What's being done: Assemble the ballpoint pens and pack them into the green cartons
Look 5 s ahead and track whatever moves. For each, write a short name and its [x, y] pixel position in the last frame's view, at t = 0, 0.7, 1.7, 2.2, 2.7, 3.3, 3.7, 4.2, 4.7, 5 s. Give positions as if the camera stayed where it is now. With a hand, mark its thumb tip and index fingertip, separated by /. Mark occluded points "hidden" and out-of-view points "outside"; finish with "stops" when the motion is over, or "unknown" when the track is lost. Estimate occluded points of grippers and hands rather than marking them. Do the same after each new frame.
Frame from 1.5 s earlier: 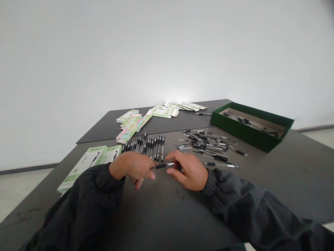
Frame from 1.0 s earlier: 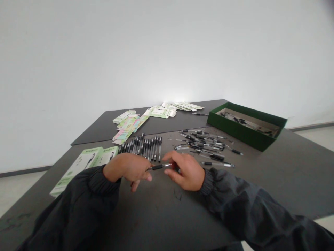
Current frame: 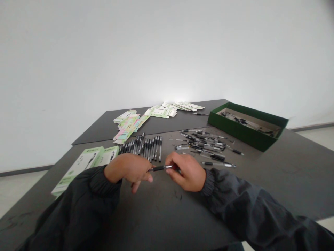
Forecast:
silver cone pen tip: [169, 167] [167, 168] [169, 167] [170, 168] [168, 168] [169, 167] [170, 166] [170, 166] [172, 164] [175, 161]
left hand: [151, 180]/[143, 190] [151, 181]/[146, 186] [151, 182]/[147, 188] [151, 182]/[142, 194] [151, 182]/[144, 191] [150, 181]/[143, 191] [150, 181]/[140, 191] [150, 180]/[146, 185] [150, 180]/[138, 192] [150, 180]/[135, 191]
right hand: [168, 173]/[167, 167] [168, 172]/[168, 170] [170, 172]/[167, 166] [169, 172]/[168, 171] [168, 172]/[169, 171] [170, 170]/[169, 171] [171, 171]/[169, 169] [170, 171]/[168, 169] [173, 167]/[166, 167] [176, 163]/[170, 161]

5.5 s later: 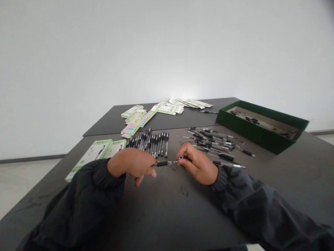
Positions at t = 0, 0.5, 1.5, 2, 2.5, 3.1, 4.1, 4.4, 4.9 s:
silver cone pen tip: [181, 159] [180, 158] [177, 161] [177, 162] [173, 164] [173, 165] [173, 164] [174, 162] [183, 153]
left hand: [154, 175]/[141, 183] [154, 175]/[150, 179] [153, 174]/[142, 184] [153, 176]/[150, 179] [153, 177]/[154, 175] [153, 178]/[155, 176] [153, 176]/[154, 175] [153, 175]/[151, 177] [152, 174]/[149, 176]
right hand: [180, 161]/[179, 158] [179, 161]/[178, 160] [180, 163]/[177, 161] [179, 166]/[175, 164] [175, 168]/[173, 164] [173, 169]/[172, 167] [177, 165]/[175, 168] [179, 165]/[176, 163] [185, 152]/[185, 156]

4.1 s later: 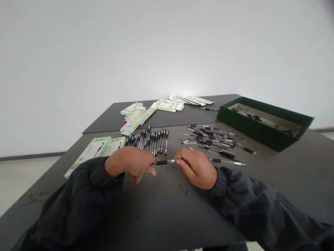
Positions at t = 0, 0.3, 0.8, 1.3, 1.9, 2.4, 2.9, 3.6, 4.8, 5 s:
silver cone pen tip: [173, 161] [175, 159] [184, 150] [188, 146] [191, 142] [188, 139] [182, 151] [179, 155] [175, 159] [173, 160]
left hand: [154, 173]/[154, 172] [153, 172]/[151, 174] [153, 171]/[150, 173] [155, 173]/[155, 171] [154, 175]/[151, 180] [157, 175]/[153, 180] [154, 172]/[143, 182] [153, 172]/[150, 178] [154, 172]/[142, 181] [153, 173]/[146, 180]
right hand: [177, 162]/[176, 165] [179, 162]/[176, 160] [186, 150]/[186, 154] [187, 152]/[190, 151] [192, 143]/[190, 138] [189, 138]/[190, 140] [184, 149]/[184, 149] [181, 156]/[179, 152] [176, 159]/[177, 159] [176, 161]/[176, 161]

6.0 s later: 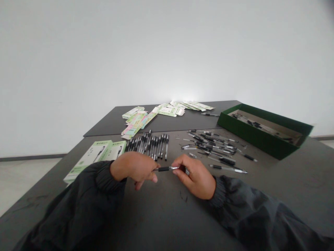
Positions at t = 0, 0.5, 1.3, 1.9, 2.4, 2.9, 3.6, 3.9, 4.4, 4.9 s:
right hand: [176, 172]/[174, 169] [174, 176]/[171, 164] [175, 176]/[174, 170] [175, 175]/[175, 173] [178, 176]/[176, 174] [177, 175]/[176, 173] [178, 173]/[179, 174] [178, 173]/[179, 174] [176, 174]/[175, 176] [174, 176]/[173, 174]

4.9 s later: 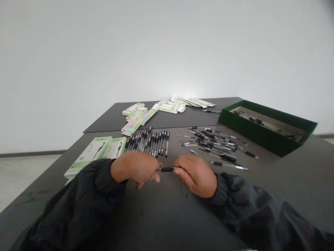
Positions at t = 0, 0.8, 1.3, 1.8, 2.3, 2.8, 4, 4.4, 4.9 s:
clear ballpoint pen with black grip: [165, 169] [164, 169] [155, 157] [154, 158] [151, 156] [151, 155] [154, 159] stops
silver cone pen tip: [174, 169] [177, 168] [166, 154] [165, 156] [162, 153] [162, 153] [165, 157] [166, 158] [166, 159]
left hand: [157, 178]/[157, 178] [155, 177]/[157, 178] [154, 165]/[157, 155] [150, 165]/[154, 157] [149, 161]/[151, 153] [147, 160]/[150, 152] [150, 165]/[152, 157] [149, 166]/[152, 159] [150, 168]/[153, 162]
right hand: [175, 173]/[174, 171] [172, 179]/[171, 161] [199, 139]/[199, 139] [220, 148]/[221, 145] [231, 135]/[231, 136] [225, 134]/[224, 136] [207, 134]/[207, 135] [204, 139]/[203, 138] [205, 136]/[204, 135]

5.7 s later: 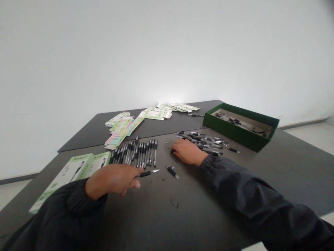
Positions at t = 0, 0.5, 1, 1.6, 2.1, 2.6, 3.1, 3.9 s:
clear ballpoint pen with black grip: [144, 174] [144, 172] [147, 173] [148, 175] [148, 177] [146, 176] [145, 178] [153, 169]
clear pen cap with black clip: [173, 151] [174, 147] [169, 163] [163, 171] [162, 171] [160, 171] [159, 173] [168, 162]
left hand: [138, 184]/[143, 175] [138, 183]/[143, 172] [140, 184]/[145, 175] [142, 188]/[147, 179] [142, 189]/[146, 182] [139, 185]/[146, 174] [140, 187]/[148, 173] [153, 182]/[161, 169]
right hand: [174, 154]/[174, 152] [176, 147]/[176, 145] [168, 166]/[167, 163] [164, 175]/[159, 169] [162, 176]/[160, 177] [159, 176]/[158, 177] [157, 177]/[156, 179] [157, 174]/[154, 170]

